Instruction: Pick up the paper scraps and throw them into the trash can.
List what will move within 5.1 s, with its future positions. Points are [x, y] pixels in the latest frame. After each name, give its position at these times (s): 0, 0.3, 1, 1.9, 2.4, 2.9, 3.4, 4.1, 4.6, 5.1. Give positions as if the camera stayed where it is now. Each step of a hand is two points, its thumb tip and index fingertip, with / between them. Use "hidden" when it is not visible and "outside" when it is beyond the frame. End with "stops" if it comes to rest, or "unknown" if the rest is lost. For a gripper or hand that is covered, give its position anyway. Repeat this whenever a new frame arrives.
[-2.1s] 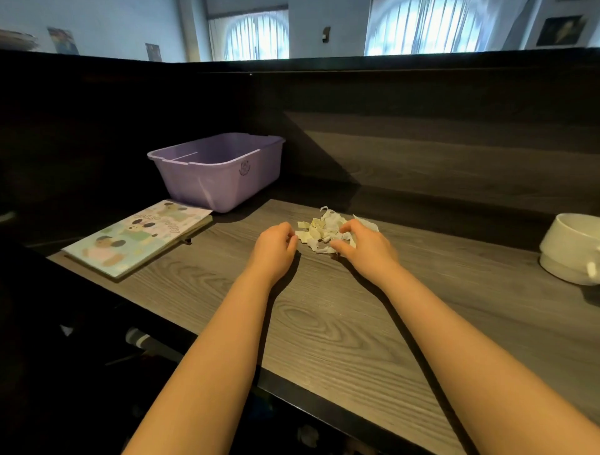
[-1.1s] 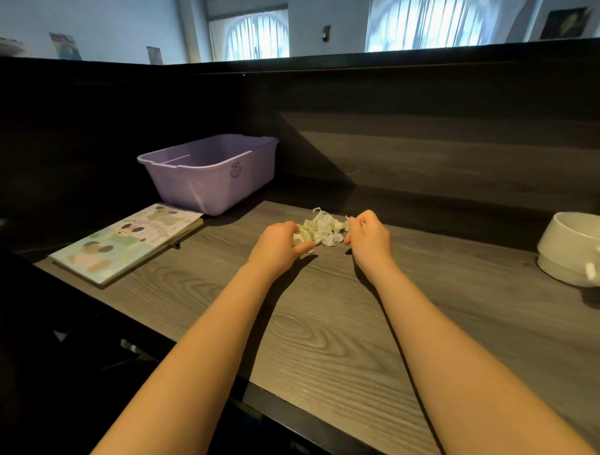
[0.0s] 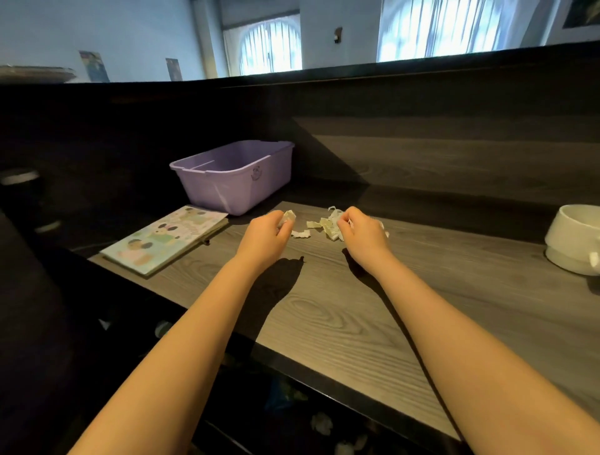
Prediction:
bunch of white paper scraps: [288, 219] [242, 209] [67, 349] outside outside hidden hidden hidden hidden hidden
bunch of white paper scraps: [344, 221] [323, 214] [180, 331] outside outside outside outside hidden hidden hidden
left hand: [291, 217]/[285, 233] [247, 209]/[238, 224] [89, 336]/[67, 359] outside outside outside outside outside outside/[110, 453] [121, 411]/[125, 366]
right hand: [340, 217]/[337, 224] [311, 211]/[312, 214] [174, 331]/[163, 325] outside outside outside outside outside outside/[166, 426] [180, 399]/[176, 361]

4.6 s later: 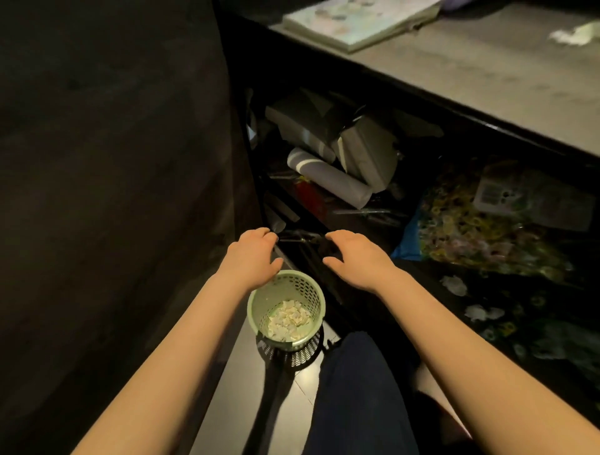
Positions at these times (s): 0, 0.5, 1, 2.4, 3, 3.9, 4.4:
bunch of white paper scraps: [574, 36] [574, 36] [574, 36] outside [543, 51] [354, 91] [282, 223]
bunch of white paper scraps: outside outside outside outside outside [518, 84] [343, 229]
left hand: [283, 256]/[277, 233] [360, 170]/[356, 130] [578, 58]/[574, 16] outside outside [387, 64]/[364, 96] [294, 213]/[283, 225]
right hand: [322, 257]/[324, 230] [450, 170]/[440, 131] outside outside outside [469, 74]/[485, 97] [322, 229]/[336, 229]

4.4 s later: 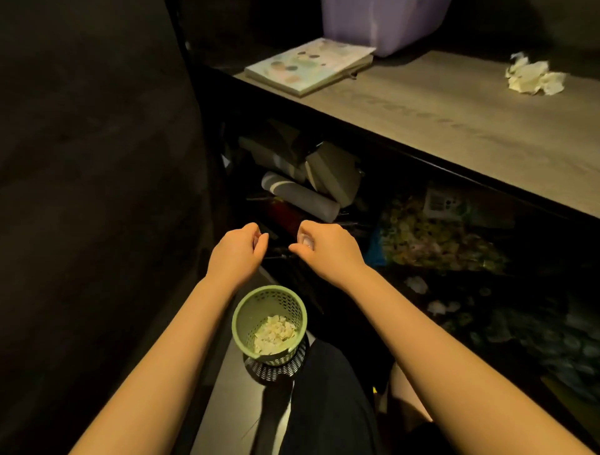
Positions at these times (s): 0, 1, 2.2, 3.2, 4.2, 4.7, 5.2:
bunch of white paper scraps: [255, 240] [263, 295] hidden hidden hidden hidden hidden
bunch of white paper scraps: [307, 241] [290, 283] hidden hidden hidden hidden hidden
bunch of white paper scraps: [525, 75] [525, 75] [525, 75] [525, 75] [525, 75] [532, 78] [493, 77]
left hand: [264, 230]/[255, 242] [265, 286]/[260, 292] [243, 302]/[237, 296] [302, 204]/[292, 175] [549, 86]/[552, 33] [554, 80]/[528, 74] [495, 57]/[486, 74]
right hand: [289, 243]/[301, 241] [284, 283]/[288, 284] [264, 296]/[267, 279] [358, 201]/[353, 175] [584, 72]/[599, 47] [591, 70]/outside [533, 71]/[554, 41]

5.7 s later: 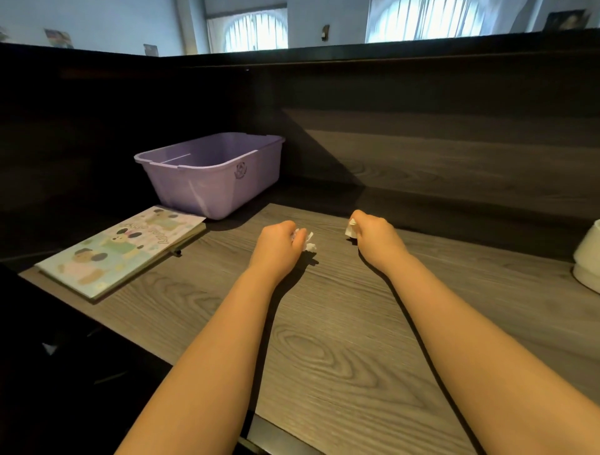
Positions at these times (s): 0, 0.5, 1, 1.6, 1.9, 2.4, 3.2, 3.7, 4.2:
bunch of white paper scraps: [306, 241] [310, 237] [289, 224] [184, 320] outside outside outside hidden hidden
bunch of white paper scraps: [352, 229] [365, 208] [360, 220] [286, 297] [167, 425] outside outside outside hidden
left hand: [301, 229]/[298, 246] [306, 223]/[302, 239] [283, 207]/[278, 230] [161, 302]/[127, 359] [53, 448]/outside outside outside outside outside
right hand: [356, 235]/[351, 227] [365, 195]/[362, 209] [360, 204]/[356, 218] [277, 285]/[276, 311] [138, 429]/outside outside outside outside outside

